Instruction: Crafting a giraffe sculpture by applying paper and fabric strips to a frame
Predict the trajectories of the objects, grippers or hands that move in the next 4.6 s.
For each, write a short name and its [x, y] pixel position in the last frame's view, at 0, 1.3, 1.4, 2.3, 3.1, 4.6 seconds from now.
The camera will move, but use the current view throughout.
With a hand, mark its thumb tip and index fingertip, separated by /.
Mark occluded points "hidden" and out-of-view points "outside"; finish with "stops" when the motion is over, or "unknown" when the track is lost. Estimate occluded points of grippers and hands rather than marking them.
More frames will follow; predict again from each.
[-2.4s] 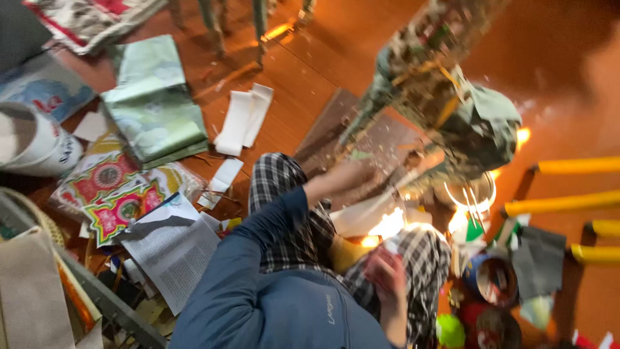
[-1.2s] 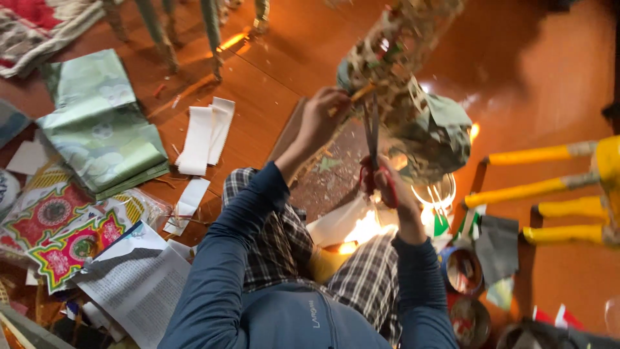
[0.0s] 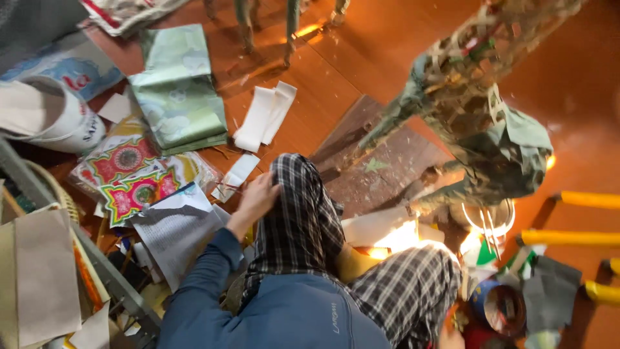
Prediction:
paper-covered woven giraffe frame: [475, 121] [459, 173] [457, 171] [425, 143] [412, 110] [491, 178]
left hand: [281, 186]/[272, 170] [347, 188]/[346, 160] [348, 186]/[349, 163] [363, 222]/[369, 235] [373, 225]/[372, 226] [370, 138]/[377, 110]

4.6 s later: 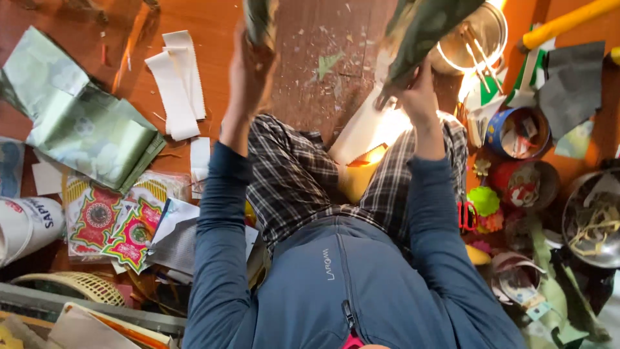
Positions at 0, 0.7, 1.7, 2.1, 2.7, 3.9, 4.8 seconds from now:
paper-covered woven giraffe frame: [426, 24] [385, 30] [371, 19] [372, 13] [400, 27] outside [314, 25]
left hand: [275, 54]/[251, 18] [291, 86]/[279, 60] [292, 90]/[280, 65] [294, 94]/[277, 66] [294, 89]/[289, 76] [270, 75]/[264, 63] [304, 74]/[314, 80]
right hand: [386, 90]/[408, 49] [388, 86]/[400, 75] [385, 83]/[399, 72] [379, 89]/[389, 82] [381, 89]/[394, 79] [369, 83]/[385, 66] [343, 99]/[337, 89]

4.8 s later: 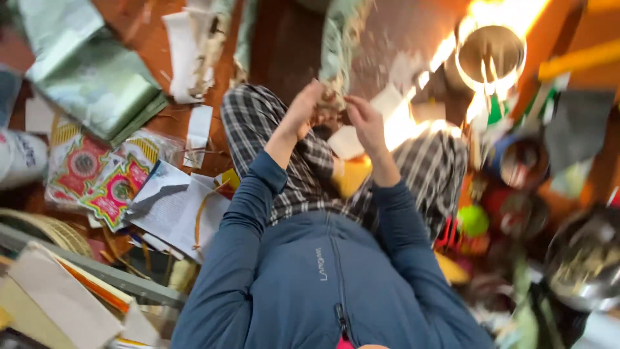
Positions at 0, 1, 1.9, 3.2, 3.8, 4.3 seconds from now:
paper-covered woven giraffe frame: [337, 34] [346, 61] [347, 76] [334, 46] outside outside
red-handled scissors: [448, 233] [484, 246] [383, 151] [408, 143] [482, 238] [512, 229]
left hand: [319, 78]/[329, 87] [344, 102]/[356, 109] [355, 104]/[350, 98] [345, 89]/[343, 89] [344, 101]/[346, 106] [347, 116]/[347, 114]
right hand: [352, 110]/[348, 99] [471, 262]/[487, 251] [363, 145]/[363, 150] [384, 151]/[388, 146] [471, 248]/[481, 244] [483, 220]/[478, 219]

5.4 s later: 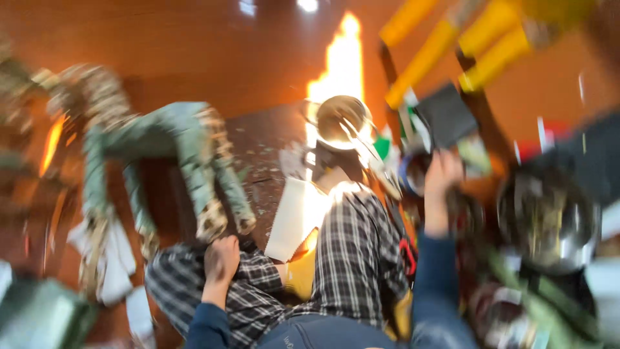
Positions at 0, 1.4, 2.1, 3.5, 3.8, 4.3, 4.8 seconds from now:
black paper sheet: [448, 116] [223, 310] [260, 256] [289, 248] [282, 237] [253, 252] [231, 242]
black paper sheet: hidden [217, 320] [251, 273] outside stops
left hand: [237, 240]/[237, 243] [210, 333]/[198, 317] [194, 331]/[200, 313] outside [221, 306]/[227, 306] [221, 270]/[237, 260] [216, 262]/[231, 250]
right hand: [433, 151]/[438, 151] [215, 322]/[209, 314] [250, 270]/[242, 265] [296, 244]/[291, 239] [292, 250]/[292, 237] [283, 254]/[284, 234] [232, 245]/[236, 242]

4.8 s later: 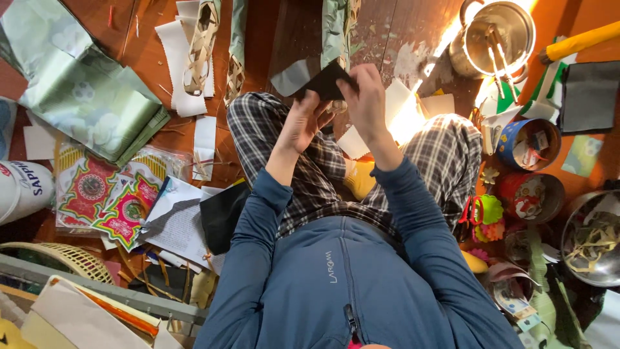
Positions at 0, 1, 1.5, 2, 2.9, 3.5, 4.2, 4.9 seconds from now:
paper-covered woven giraffe frame: [336, 24] [344, 48] [345, 47] [348, 44] outside outside outside outside
black paper sheet: [320, 80] [337, 112] [349, 116] [337, 115] [338, 104] [347, 81] [345, 87] [325, 90]
long yellow and white strip: [179, 68] [179, 68] [179, 68] [179, 68] [179, 68] [179, 68] [187, 56] [76, 69]
left hand: [308, 92]/[320, 88] [340, 89]/[343, 80] [345, 96]/[345, 91] [343, 96]/[346, 96] [312, 76]/[306, 64] [161, 47]/[162, 45] [181, 0]/outside [58, 81]/[56, 78]
right hand: [338, 83]/[345, 81] [344, 89]/[347, 88] [341, 156]/[341, 135] [350, 97]/[369, 83] [345, 66]/[331, 72] [346, 26]/[330, 45] [339, 34]/[324, 39] [349, 34]/[361, 11]

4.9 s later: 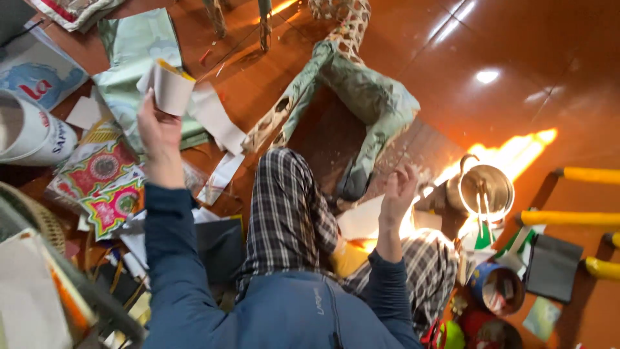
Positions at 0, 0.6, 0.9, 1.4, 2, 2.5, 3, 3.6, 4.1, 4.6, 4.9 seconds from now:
long yellow and white strip: [171, 87] [300, 256] [367, 332] outside [439, 329] [481, 324] [469, 346] [431, 324] [405, 310] [408, 311] [414, 317]
long yellow and white strip: [171, 87] [307, 278] [370, 336] outside outside stops
left hand: [157, 91]/[157, 89] [278, 227]/[284, 205] [307, 257]/[312, 242] [344, 305]/[346, 307] [327, 296]/[334, 280] [345, 301]/[350, 292] [339, 277]/[341, 274] [355, 260]/[362, 265] [356, 262]/[356, 267] [350, 266]/[349, 267] [364, 277]/[371, 273]
right hand: [387, 174]/[403, 164] [339, 313]/[348, 310] outside [363, 326]/[371, 316] [456, 311]/[459, 317] [476, 256]/[481, 258] [454, 286]/[448, 268] [358, 288]/[373, 265] [390, 297]/[393, 293] [384, 293]/[395, 288] [389, 297]/[398, 292]

